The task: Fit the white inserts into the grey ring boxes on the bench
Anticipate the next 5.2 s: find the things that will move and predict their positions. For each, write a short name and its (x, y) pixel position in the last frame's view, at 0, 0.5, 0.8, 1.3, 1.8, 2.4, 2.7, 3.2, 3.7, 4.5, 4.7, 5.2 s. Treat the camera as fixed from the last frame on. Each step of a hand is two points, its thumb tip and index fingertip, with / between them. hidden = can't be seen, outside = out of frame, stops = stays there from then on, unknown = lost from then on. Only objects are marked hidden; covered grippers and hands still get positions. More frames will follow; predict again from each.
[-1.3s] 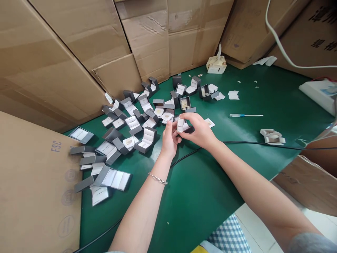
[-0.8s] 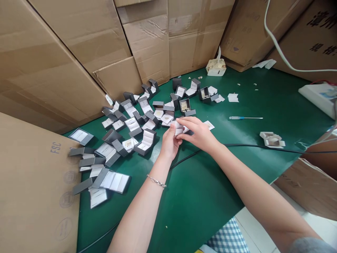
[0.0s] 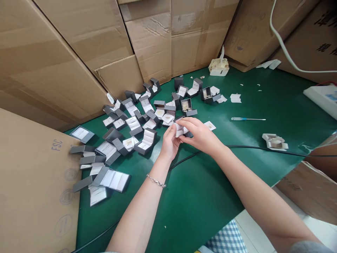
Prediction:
grey ring box: (180, 131) (183, 127) (182, 124) stops
white ring insert: (180, 130) (193, 117) (187, 125) (184, 126) (185, 127) (185, 127) (185, 128) stops
left hand: (174, 123)/(181, 125) (188, 133)/(186, 133) (183, 135)/(184, 132) (182, 134)/(184, 133) (180, 129)/(185, 133) (180, 130)/(184, 131) (179, 131)/(184, 132) (178, 131)/(182, 126) (182, 132)/(182, 127) (182, 133)/(182, 128) (183, 135)/(185, 129) (185, 138)/(188, 129)
right hand: (183, 135)/(174, 124) (191, 123)/(192, 114) (189, 130)/(185, 121) (187, 131)/(181, 123) (187, 131)/(181, 124) (185, 132)/(181, 123) (185, 133)/(180, 124) (186, 138)/(179, 124) (191, 129)/(187, 129) (191, 134)/(184, 134) (190, 135)/(184, 137) (190, 124)/(188, 122)

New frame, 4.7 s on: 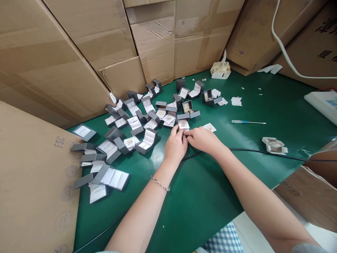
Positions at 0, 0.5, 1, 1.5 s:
grey ring box: (183, 124) (183, 125) (188, 129) (190, 130)
white ring insert: (185, 130) (185, 131) (189, 137) (191, 137)
left hand: (183, 136)/(186, 130) (185, 139)/(188, 130) (191, 141)/(193, 139) (193, 142)/(194, 141)
right hand: (191, 136)/(184, 138) (190, 126)/(188, 123) (189, 125)/(192, 114) (192, 127)/(188, 125)

